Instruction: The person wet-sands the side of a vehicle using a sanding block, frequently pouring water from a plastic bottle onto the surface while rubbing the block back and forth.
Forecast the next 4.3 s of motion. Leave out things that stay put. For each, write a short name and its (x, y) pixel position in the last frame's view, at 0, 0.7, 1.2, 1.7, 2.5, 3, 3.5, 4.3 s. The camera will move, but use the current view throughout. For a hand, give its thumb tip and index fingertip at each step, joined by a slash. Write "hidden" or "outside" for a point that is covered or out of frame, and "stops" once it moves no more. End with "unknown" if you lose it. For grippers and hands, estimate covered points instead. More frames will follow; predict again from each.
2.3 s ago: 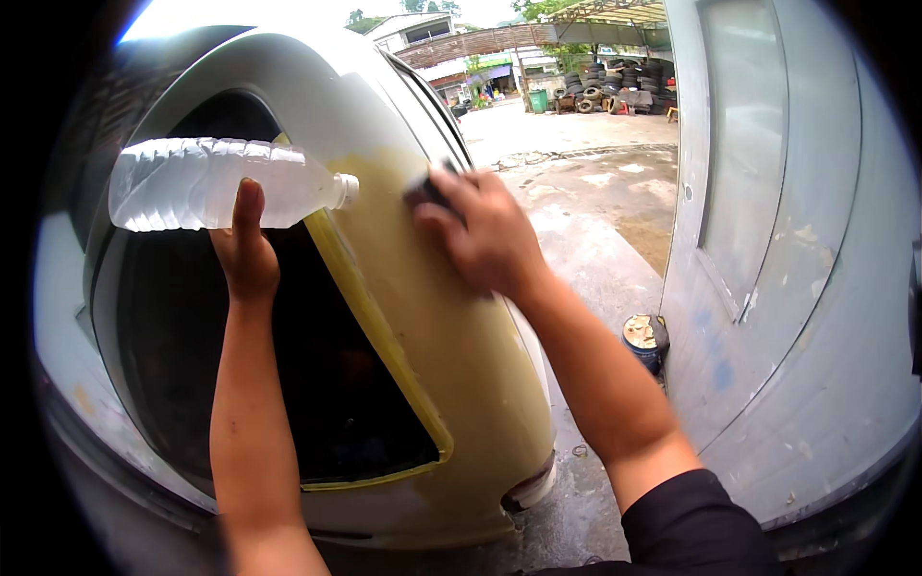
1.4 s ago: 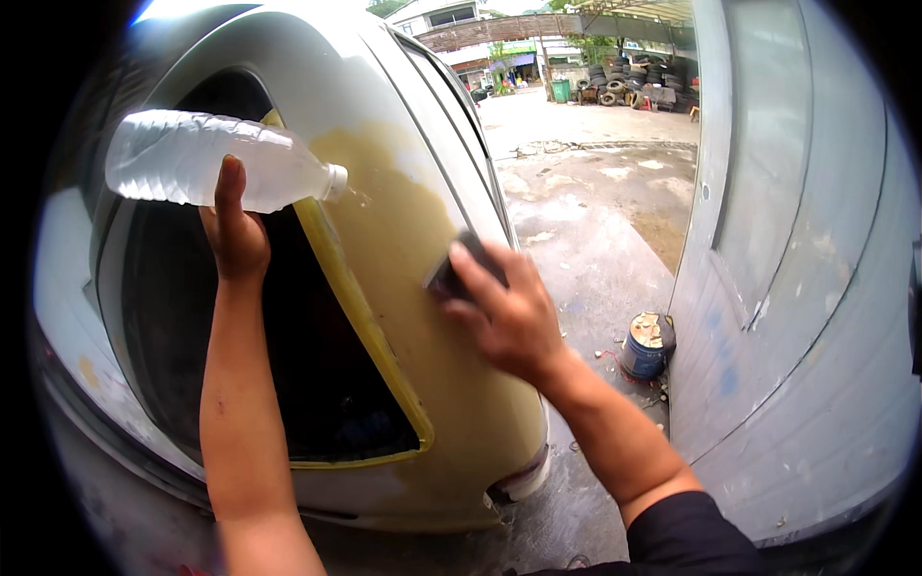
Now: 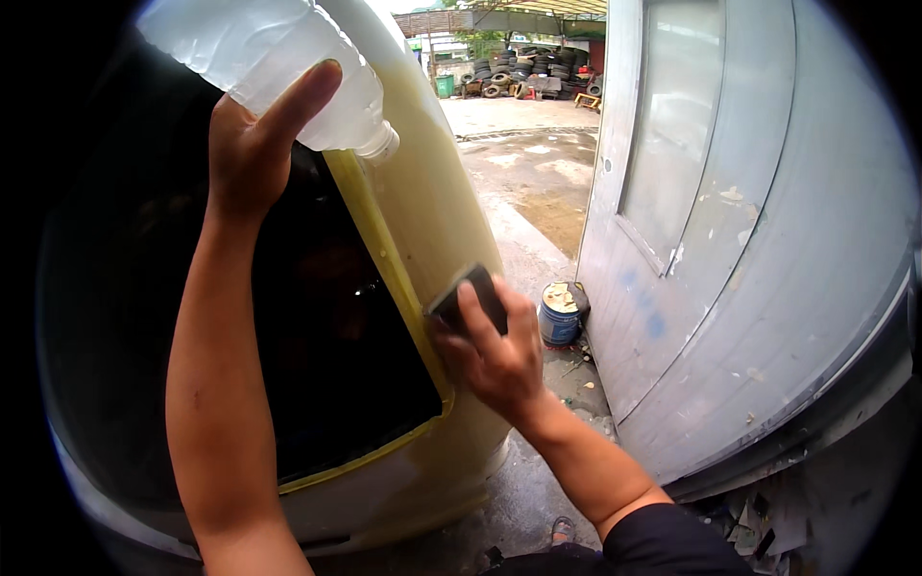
clear plastic water bottle: (274, 69) (280, 77) (290, 83) (309, 93) (324, 98) (308, 91) (276, 87) (226, 102)
black sanding block with purple sandpaper: (468, 305) (461, 195) (472, 199) (459, 229) (484, 362) (486, 332) (488, 305) (521, 345)
left hand: (327, 71)/(328, 56) (316, 83)/(314, 68) (313, 82)/(306, 62) (334, 93)/(334, 72) (342, 101)/(342, 84) (321, 95)/(316, 74) (291, 87)/(285, 68) (236, 107)/(235, 86)
right hand: (444, 315)/(460, 266) (443, 224)/(468, 178) (453, 228)/(476, 189) (441, 267)/(461, 219) (461, 373)/(477, 337) (461, 346)/(481, 307) (469, 322)/(488, 282) (500, 355)/(511, 317)

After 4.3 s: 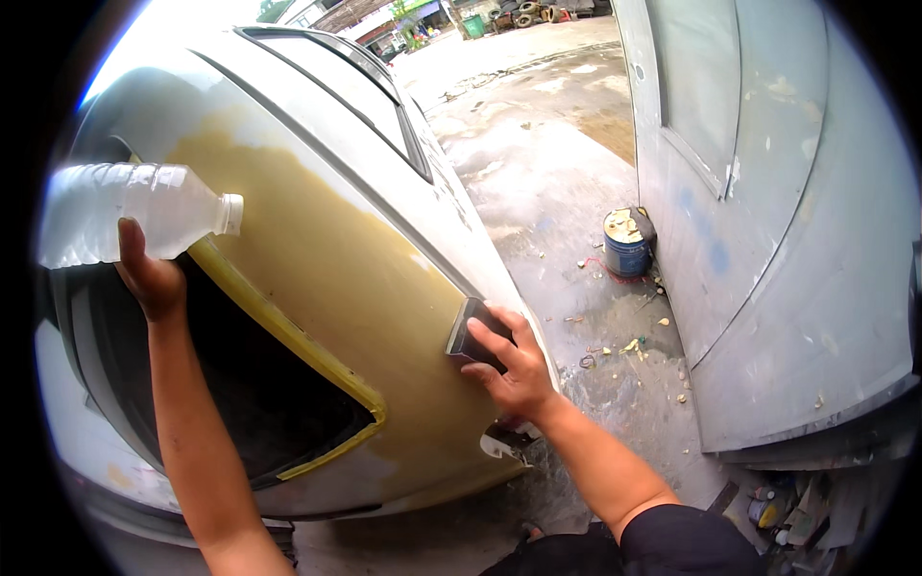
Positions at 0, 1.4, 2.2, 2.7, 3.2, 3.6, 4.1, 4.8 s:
clear plastic water bottle: (132, 213) (151, 200) (252, 247) (260, 252) (265, 245) (265, 250) (275, 246) (269, 250)
black sanding block with purple sandpaper: (477, 334) (473, 305) (499, 344) (489, 326) (484, 315) (465, 358) (512, 332) (458, 446)
left hand: (135, 219)/(139, 190) (118, 208)/(136, 179) (290, 273)/(287, 230) (316, 287)/(306, 240) (326, 287)/(315, 240) (332, 299)/(318, 248) (334, 289)/(317, 239) (313, 275)/(303, 235)
right hand: (454, 346)/(456, 304) (464, 341)/(471, 297) (479, 355)/(507, 324) (465, 341)/(505, 312) (458, 336)/(501, 306) (441, 368)/(482, 343) (490, 337)/(525, 318) (449, 431)/(484, 418)

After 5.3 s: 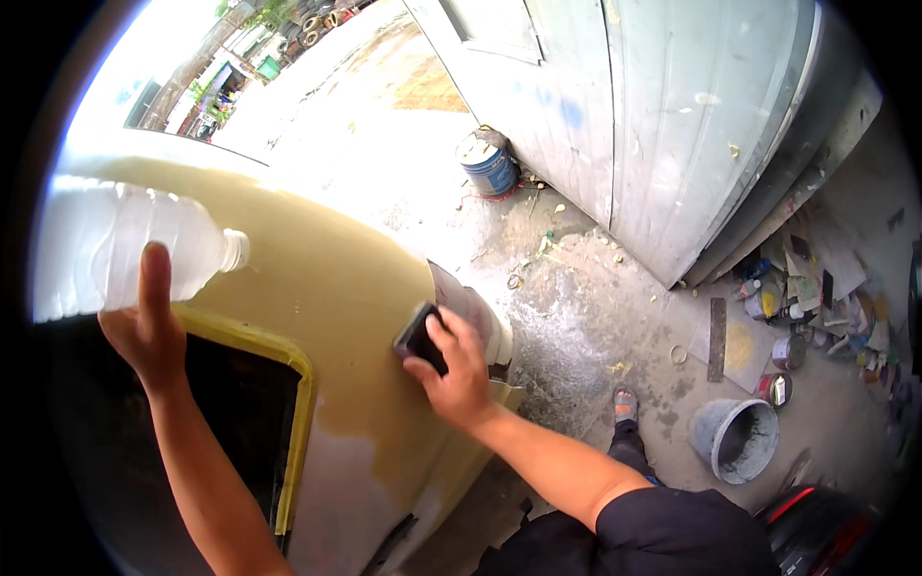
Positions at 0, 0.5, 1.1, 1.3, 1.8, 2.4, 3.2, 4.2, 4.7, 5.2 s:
clear plastic water bottle: (132, 248) (121, 285) (118, 322) (113, 326) (109, 356) (108, 359) (113, 356) (116, 335) (142, 257) (156, 219)
black sanding block with purple sandpaper: (424, 338) (422, 278) (433, 303) (429, 277) (425, 275) (418, 274) (417, 268) (412, 272) (424, 284) (428, 266)
left hand: (144, 247)/(141, 220) (126, 276)/(123, 243) (109, 330)/(110, 292) (106, 341)/(109, 303) (99, 376)/(101, 334) (106, 370)/(105, 332) (110, 359)/(111, 318) (110, 347)/(112, 303) (121, 265)/(118, 244) (140, 232)/(136, 211)
right hand: (408, 348)/(432, 306) (414, 283)/(432, 255) (423, 312)/(434, 269) (426, 305)/(435, 262) (415, 298)/(419, 253) (418, 301)/(419, 255) (414, 299)/(409, 248) (405, 297)/(412, 252) (410, 298)/(430, 258) (411, 283)/(438, 249)

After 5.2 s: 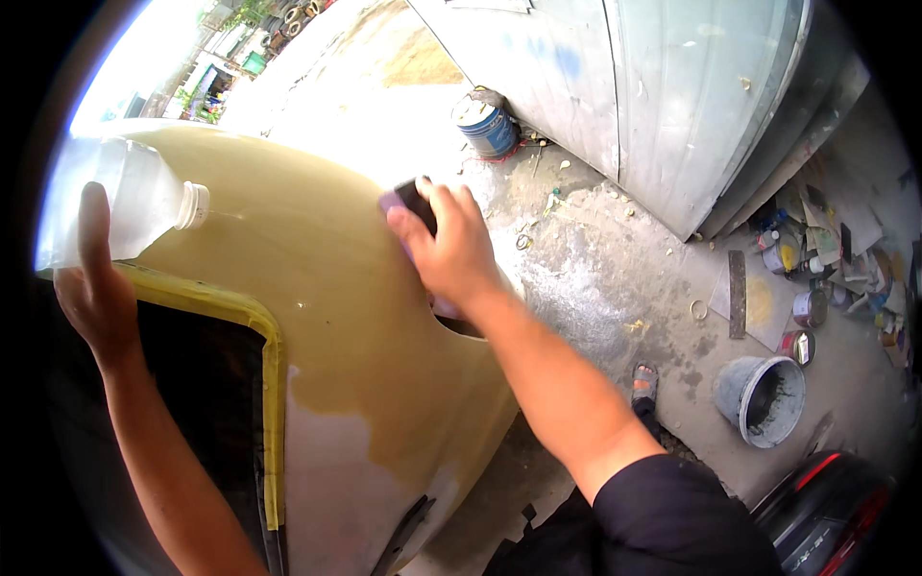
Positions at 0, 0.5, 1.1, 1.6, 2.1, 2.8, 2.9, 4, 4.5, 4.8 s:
clear plastic water bottle: (115, 202) (107, 221) (106, 234) (96, 265) (89, 296) (84, 311) (83, 316) (88, 262) (313, 398) (428, 434)
black sanding block with purple sandpaper: (411, 213) (408, 219) (424, 344) (410, 267) (346, 183) (331, 246) (309, 222) (455, 211) (532, 339) (513, 389)
left hand: (98, 215)/(98, 200) (92, 227)/(98, 217) (90, 234)/(98, 216) (93, 269)/(90, 241) (104, 300)/(88, 266) (129, 306)/(94, 272) (132, 304)/(95, 271) (141, 250)/(104, 227) (255, 335)/(242, 290) (349, 402)/(386, 346)
right hand: (392, 233)/(420, 195) (392, 249)/(420, 205) (402, 354)/(424, 303) (392, 276)/(410, 226) (342, 205)/(349, 161) (327, 286)/(315, 226) (307, 256)/(298, 196) (429, 170)/(437, 172) (537, 243)/(441, 308) (516, 281)/(412, 354)

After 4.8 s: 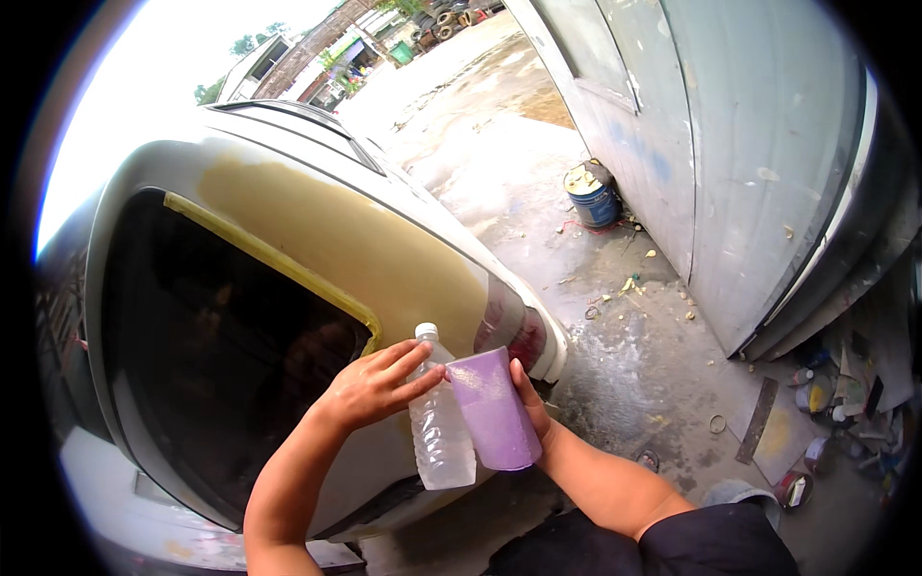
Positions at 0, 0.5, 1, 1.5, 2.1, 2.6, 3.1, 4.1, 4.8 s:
clear plastic water bottle: (439, 413) (473, 379) (478, 384) (310, 341) (476, 432) (456, 469) (415, 479) (460, 494) (437, 513)
black sanding block with purple sandpaper: (493, 410) (528, 377) (537, 378) (364, 326) (527, 430) (494, 472) (454, 492) (484, 508) (460, 527)
left hand: (406, 381)/(438, 362) (452, 276)/(433, 231) (444, 298)/(436, 251) (253, 157)/(218, 139) (481, 323)/(467, 277) (424, 393)/(421, 352) (411, 384)/(408, 354) (469, 413)/(493, 390) (451, 436)/(475, 420)
right hand: (516, 356)/(451, 371) (550, 325)/(476, 342) (557, 321)/(484, 342) (366, 245)/(313, 299) (536, 378)/(475, 399) (496, 425)/(449, 443) (466, 462)/(419, 456) (495, 483)/(461, 477) (474, 510)/(443, 496)

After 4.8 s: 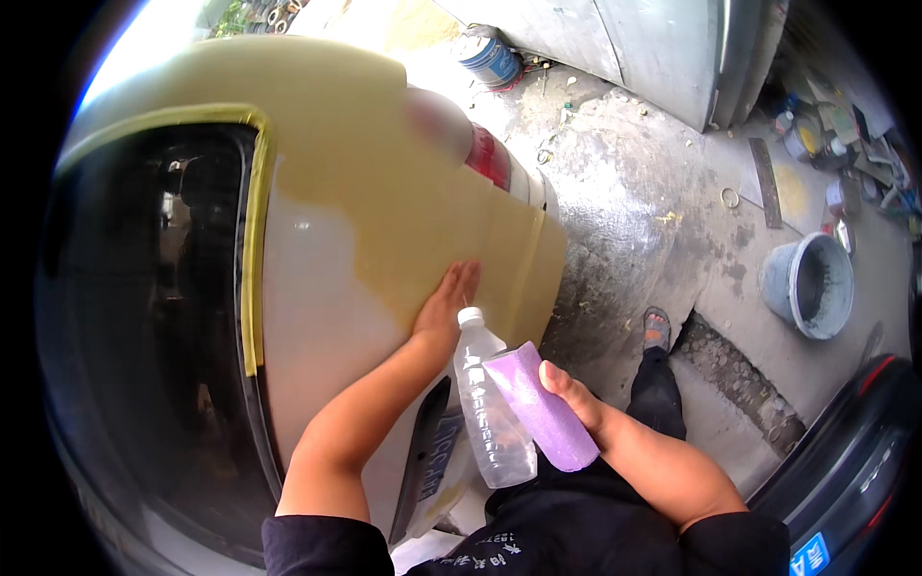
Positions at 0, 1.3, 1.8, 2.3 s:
clear plastic water bottle: (493, 403) (431, 463) (461, 472) (445, 484)
black sanding block with purple sandpaper: (540, 406) (473, 478) (498, 480) (484, 491)
left hand: (459, 312)/(475, 273) (400, 247)/(372, 176) (437, 373)/(448, 337) (419, 437)/(420, 419)
right hand: (545, 359)/(486, 376) (484, 454)/(429, 431) (504, 451)/(453, 442) (483, 462)/(439, 454)

